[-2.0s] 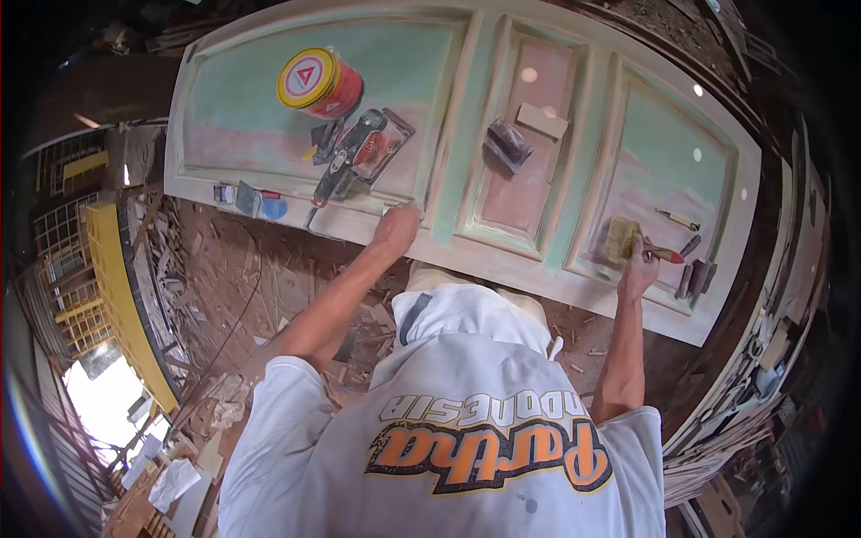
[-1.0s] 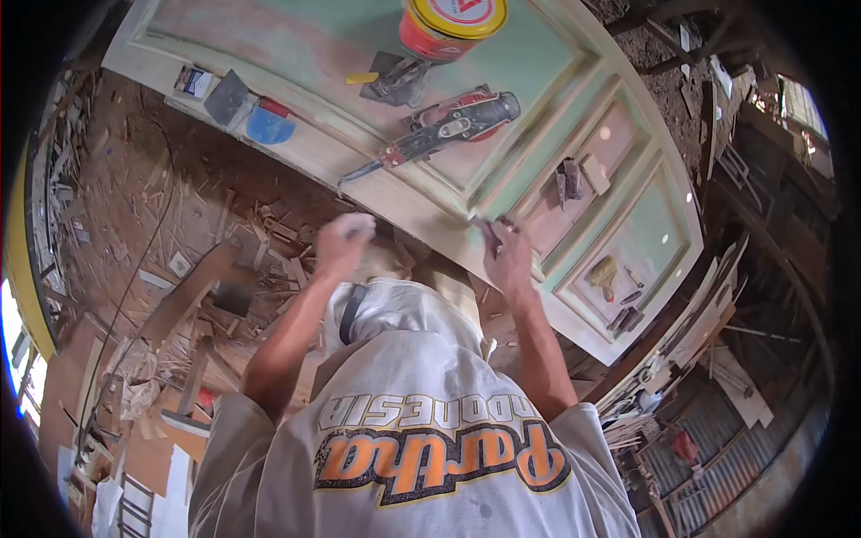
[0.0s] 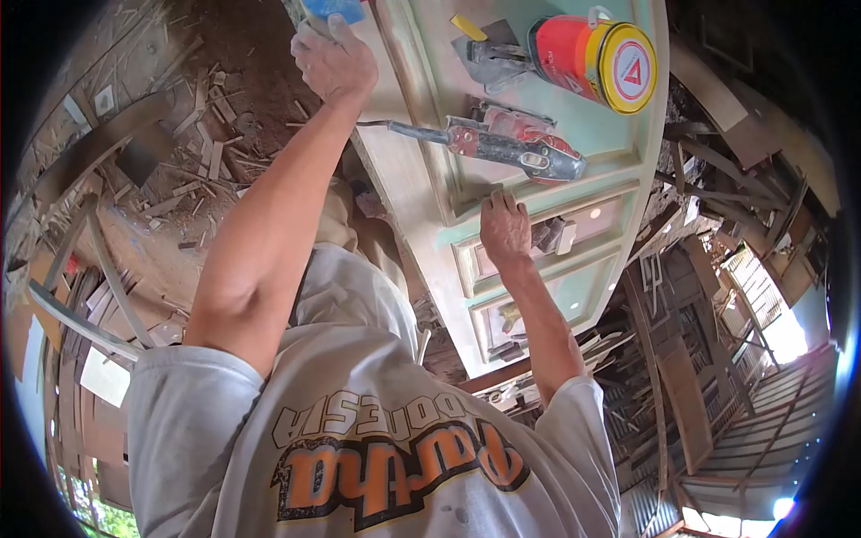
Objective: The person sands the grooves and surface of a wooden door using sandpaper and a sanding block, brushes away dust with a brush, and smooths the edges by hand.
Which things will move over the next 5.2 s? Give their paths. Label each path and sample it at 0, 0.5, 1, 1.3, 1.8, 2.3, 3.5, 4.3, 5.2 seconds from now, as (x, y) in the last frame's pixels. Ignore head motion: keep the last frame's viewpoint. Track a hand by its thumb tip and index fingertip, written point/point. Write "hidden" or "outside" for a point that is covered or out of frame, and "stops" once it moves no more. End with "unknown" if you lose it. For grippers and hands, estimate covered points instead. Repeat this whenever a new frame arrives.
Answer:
folded sandpaper piece: (495, 192) (471, 202) (473, 201) (473, 198) (486, 195) (482, 198) (475, 200) (494, 195) (487, 206)
right hand: (490, 218)/(488, 208) (479, 229)/(461, 218) (476, 228)/(463, 217) (475, 227)/(462, 216) (491, 220)/(478, 207) (477, 222)/(467, 212) (479, 228)/(465, 218) (499, 219)/(487, 210) (478, 227)/(474, 218)

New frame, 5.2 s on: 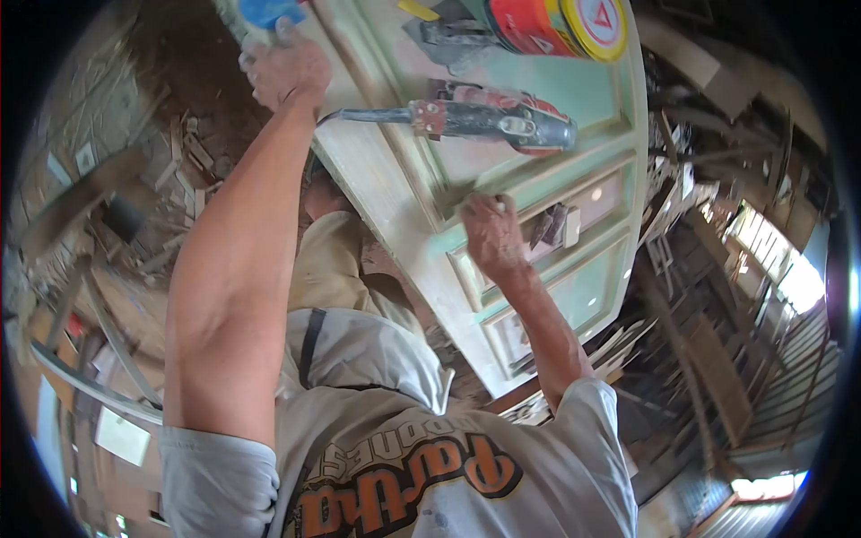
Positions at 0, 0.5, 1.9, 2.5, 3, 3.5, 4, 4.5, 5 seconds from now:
folded sandpaper piece: (478, 200) (436, 208) (442, 207) (443, 199) (438, 192) (440, 195) (445, 198) (450, 217) (448, 208)
left hand: (285, 19)/(248, 48) (287, 20)/(252, 53) (279, 23)/(241, 54) (279, 23)/(239, 52) (439, 261)/(487, 242) (437, 205)/(440, 193) (439, 210)/(437, 204) (446, 230)/(450, 217) (432, 226)/(446, 213)
right hand: (471, 226)/(465, 217) (430, 217)/(437, 204) (438, 238)/(442, 213) (433, 221)/(447, 193) (428, 213)/(439, 196) (539, 275)/(556, 272) (541, 255)/(557, 254) stops

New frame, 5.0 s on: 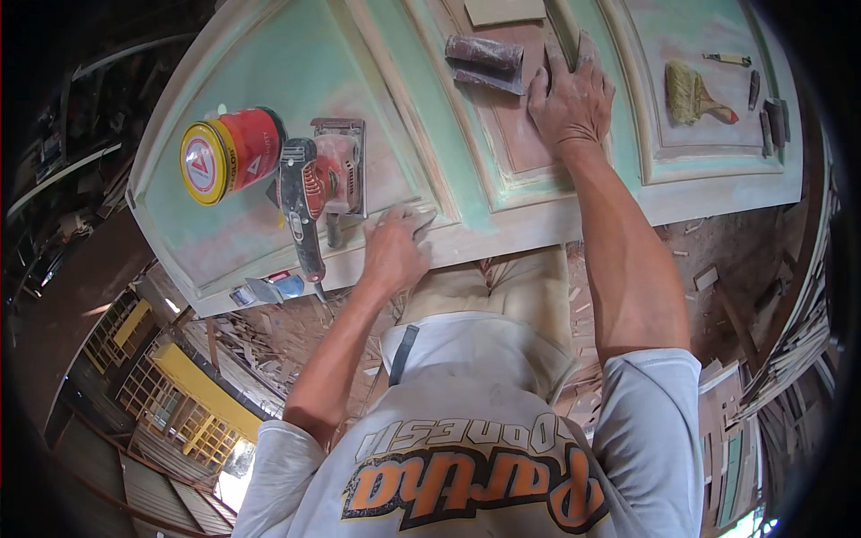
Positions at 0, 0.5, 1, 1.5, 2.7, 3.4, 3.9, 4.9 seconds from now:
left hand: (425, 246)/(429, 218) (423, 238)/(437, 210) (420, 237)/(428, 219) (415, 239)/(427, 214) (425, 241)/(432, 216) (420, 239)/(428, 214) (406, 244)/(417, 216) (412, 246)/(418, 222)

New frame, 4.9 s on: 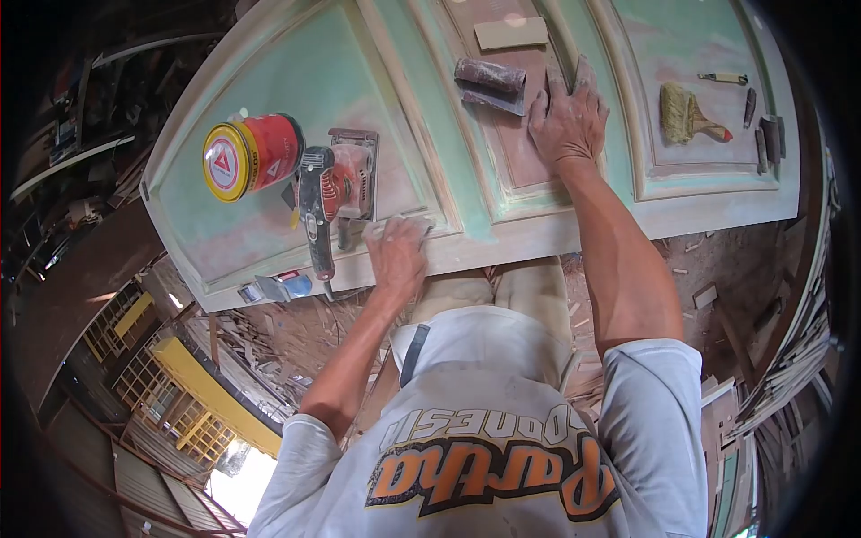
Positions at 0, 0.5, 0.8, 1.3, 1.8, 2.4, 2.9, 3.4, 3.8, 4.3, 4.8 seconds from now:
left hand: (417, 252)/(423, 230) (426, 247)/(436, 226) (431, 251)/(434, 222) (423, 250)/(430, 226) (415, 250)/(420, 227) (427, 240)/(430, 221) (427, 247)/(428, 201) (423, 250)/(430, 198) (420, 248)/(428, 200) (432, 248)/(431, 195) (419, 246)/(417, 199)

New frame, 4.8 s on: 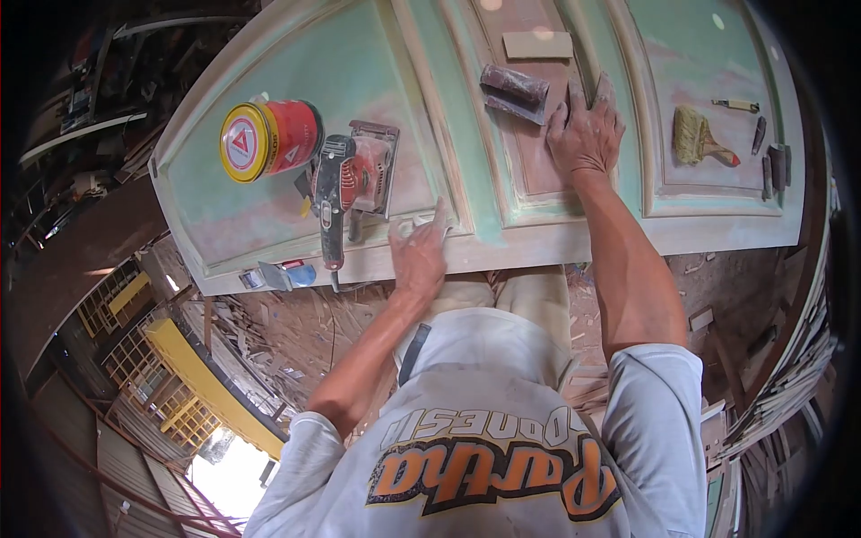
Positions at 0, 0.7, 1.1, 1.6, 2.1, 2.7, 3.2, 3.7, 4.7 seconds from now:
folded sandpaper piece: (428, 226) (435, 222) (434, 223) (432, 231) (433, 231) (438, 228) (438, 224) (407, 238) (383, 265)
left hand: (430, 244)/(433, 198) (441, 243)/(450, 200) (439, 243)/(449, 201) (430, 248)/(440, 226) (434, 245)/(441, 227) (432, 243)/(445, 225) (433, 243)/(448, 224) (409, 251)/(416, 231) (379, 255)/(358, 257)
right hand: (563, 106)/(573, 81) (564, 106)/(575, 80) (564, 108)/(574, 82) (563, 107)/(574, 82) (565, 108)/(576, 83) (563, 106)/(573, 79) (563, 106)/(574, 82) (557, 106)/(569, 80) (511, 161)/(476, 140)

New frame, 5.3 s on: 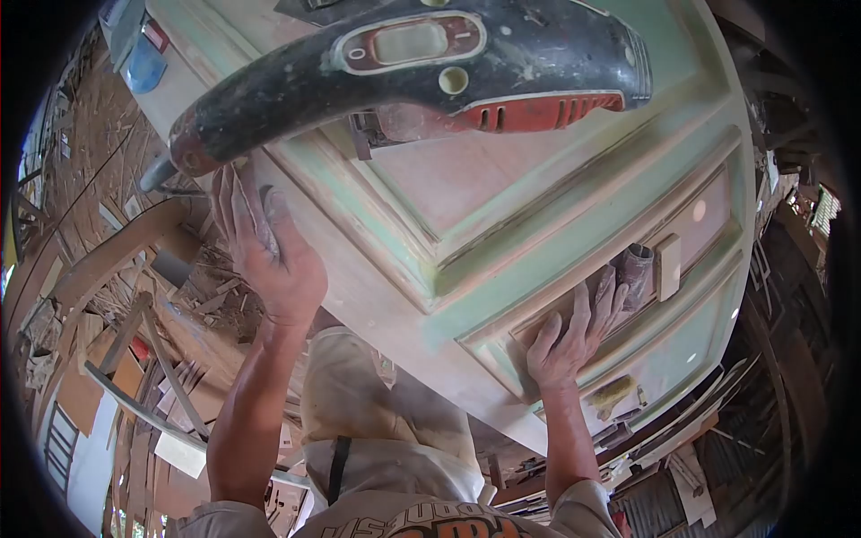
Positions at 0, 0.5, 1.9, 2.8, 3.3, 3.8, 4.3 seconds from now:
folded sandpaper piece: (265, 219) (268, 213) (265, 216) (259, 226) (271, 212) (273, 203) (272, 198)
right hand: (559, 312)/(586, 276) (561, 314)/(598, 281) (559, 313)/(586, 278) (554, 301)/(583, 267) (563, 317)/(588, 280) (558, 323)/(589, 283) (452, 95)/outside

